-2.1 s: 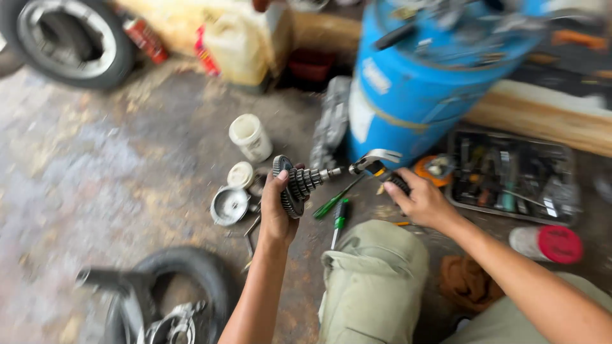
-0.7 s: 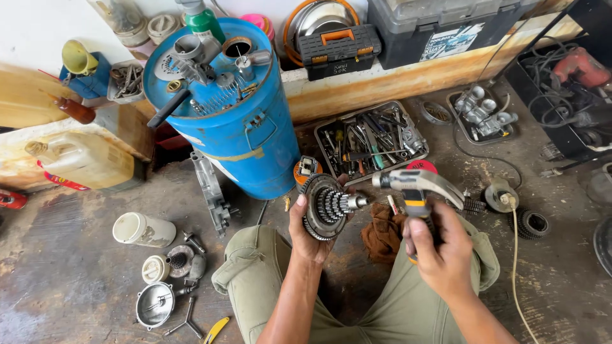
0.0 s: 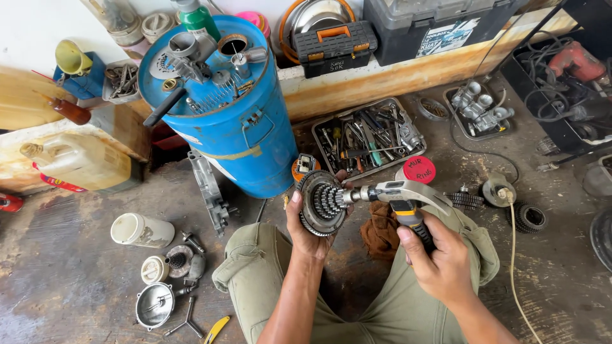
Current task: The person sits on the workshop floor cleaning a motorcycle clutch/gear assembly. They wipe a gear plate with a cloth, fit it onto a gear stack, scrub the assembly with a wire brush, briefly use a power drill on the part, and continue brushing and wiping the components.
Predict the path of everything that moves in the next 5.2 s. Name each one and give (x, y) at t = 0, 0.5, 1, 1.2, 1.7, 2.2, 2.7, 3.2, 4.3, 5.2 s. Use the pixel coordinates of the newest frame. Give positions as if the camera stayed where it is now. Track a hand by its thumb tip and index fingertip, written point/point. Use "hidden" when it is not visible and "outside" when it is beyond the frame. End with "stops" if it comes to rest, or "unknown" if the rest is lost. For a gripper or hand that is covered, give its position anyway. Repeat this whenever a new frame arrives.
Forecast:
metal gear assembly: (324, 203) (323, 204) (329, 201) (336, 200) (345, 195) (366, 195) (391, 185) (390, 197) (384, 195) (382, 195)
claw hammer: (405, 212) (416, 207) (398, 165) (370, 206) (378, 224) (391, 219) (407, 237) hidden hidden hidden
left hand: (295, 193)/(324, 169) (291, 194)/(330, 167) (289, 189)/(334, 168) (300, 186)/(341, 168) (319, 185)/(338, 172) (343, 177)/(360, 174) (411, 222)/(361, 163) (419, 236)/(363, 168) (413, 231)/(358, 176) (411, 231)/(356, 185)
right hand: (403, 235)/(404, 219) (411, 230)/(408, 212) (388, 171)/(391, 166) (366, 208)/(383, 204) (368, 240)/(385, 231) (380, 223)/(409, 218) (419, 182)/(417, 173) (429, 183)/(414, 184) (424, 179)/(413, 182) (424, 183)/(413, 185)

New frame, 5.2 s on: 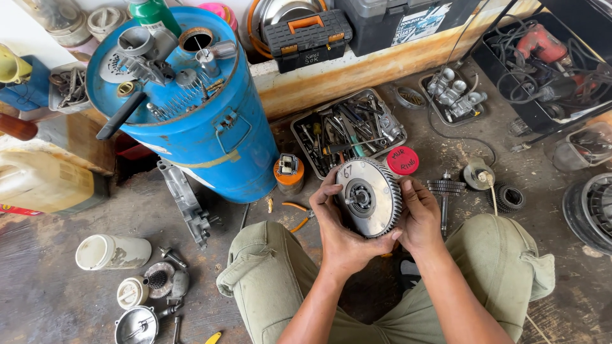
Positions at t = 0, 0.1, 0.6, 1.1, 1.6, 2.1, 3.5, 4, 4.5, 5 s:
metal gear assembly: (367, 197) (367, 196) (366, 197) (366, 197) (366, 199) (365, 198) (367, 203) (374, 205) (378, 208) (367, 201)
left hand: (403, 235)/(340, 190) (401, 235)/(338, 191) (401, 235)/(338, 194) (400, 235)/(338, 195) (401, 238)/(338, 197) (399, 237)/(337, 197) (404, 242)/(337, 203) (408, 242)/(342, 205) (409, 240)/(352, 207) (404, 238)/(336, 192)
right hand: (408, 180)/(397, 182) (408, 180)/(397, 182) (408, 179)/(398, 183) (407, 179)/(397, 182) (406, 180)/(396, 184) (403, 176)/(391, 182) (399, 181)/(387, 185) (395, 192)/(388, 181) (395, 193)/(386, 176) (397, 192)/(386, 172)

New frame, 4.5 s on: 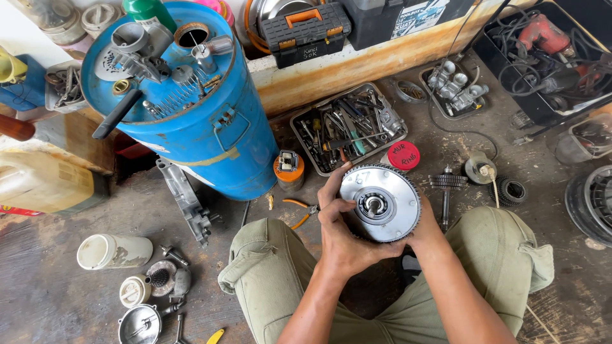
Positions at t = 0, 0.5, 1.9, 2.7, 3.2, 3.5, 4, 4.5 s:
metal gear assembly: (378, 204) (366, 196) (389, 196) (378, 197) (375, 202) (384, 199) (375, 202) (373, 210)
left hand: (409, 236)/(350, 203) (404, 234)/(334, 188) (417, 229)/(351, 166) (358, 204)/(350, 162) (360, 181)/(360, 173) (367, 185)/(366, 167) (363, 188)/(359, 172) (323, 162)/(343, 185)

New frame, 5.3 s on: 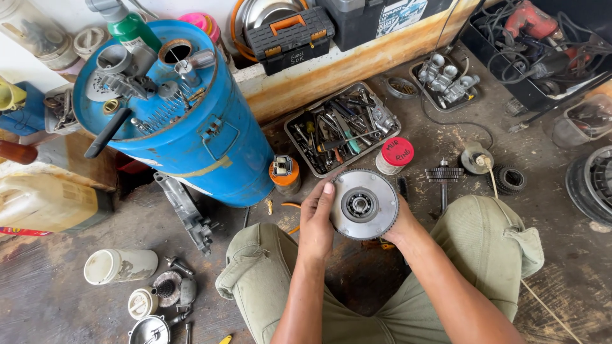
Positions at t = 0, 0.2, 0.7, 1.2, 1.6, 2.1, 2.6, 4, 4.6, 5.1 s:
metal gear assembly: (362, 204) (360, 199) (363, 196) (329, 185) (300, 181) (335, 182) (349, 188) (358, 173) (358, 184) (360, 178)
left hand: (328, 185)/(341, 173) (334, 190)/(338, 165) (335, 184)/(337, 168) (293, 196)/(308, 170) (258, 197)/(276, 170) (290, 190)/(309, 166) (305, 191)/(327, 169) (343, 172)/(347, 161) (310, 158)/(337, 163) (306, 152)/(333, 157)

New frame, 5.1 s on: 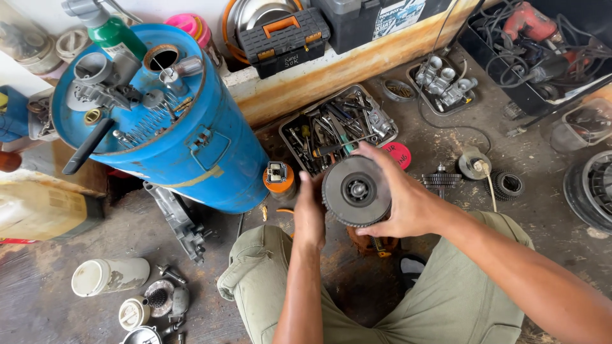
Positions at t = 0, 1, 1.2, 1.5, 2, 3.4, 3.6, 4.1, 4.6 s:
metal gear assembly: (357, 191) (371, 163) (373, 163) (374, 164) (370, 181) (338, 187) (335, 184) (339, 181) (339, 181)
claw hammer: (380, 247) (380, 247) (380, 247) (380, 247) (380, 247) (368, 219) (369, 217) (392, 180) (390, 156)
left hand: (301, 164)/(330, 167) (355, 193)/(355, 181) (355, 195)/(356, 184) (341, 196)/(359, 186) (335, 186)/(336, 170) (321, 177)/(313, 166) (317, 178)/(312, 168) (322, 172)/(317, 164) (323, 172)/(317, 164)
right hand: (365, 237)/(363, 143) (387, 169)/(389, 144) (388, 169)/(381, 142) (404, 149)/(372, 142) (397, 175)/(366, 161) (364, 238)/(376, 219) (367, 237)/(375, 218) (391, 200)/(396, 181) (387, 174)/(394, 151)

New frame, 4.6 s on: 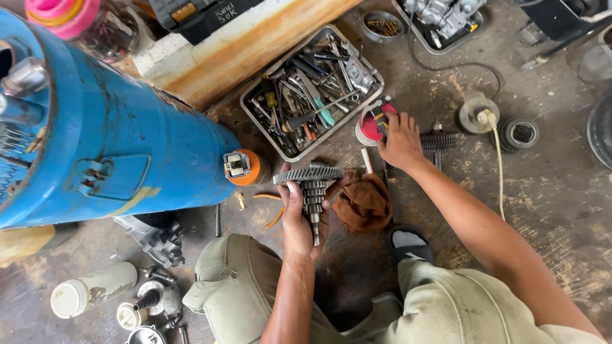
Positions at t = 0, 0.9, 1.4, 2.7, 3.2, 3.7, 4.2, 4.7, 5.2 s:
metal gear assembly: (312, 185) (312, 217) (307, 221) (321, 246) (322, 243) (290, 214) (316, 206) (321, 207) (324, 214)
brown cloth: (362, 202) (366, 218) (365, 267) (371, 310) (374, 310) (378, 227) (371, 217) stops
wire brush: (391, 177) (391, 177) (391, 177) (391, 177) (391, 177) (391, 177) (391, 177) (390, 182) (381, 194)
left hand: (286, 182)/(283, 163) (257, 217)/(277, 177) (264, 225)/(284, 202) (258, 237)/(297, 199) (264, 234)/(301, 196) (228, 220)/(265, 181) (272, 190)/(301, 173) (279, 195)/(305, 174) (287, 186)/(320, 181)
right hand: (382, 143)/(388, 114) (389, 209)/(402, 203) (384, 229)/(382, 204) (366, 289)/(368, 284) (364, 303)/(360, 294) (403, 191)/(391, 186) (386, 192)/(405, 181) (401, 201)/(409, 190) (398, 202)/(383, 168)

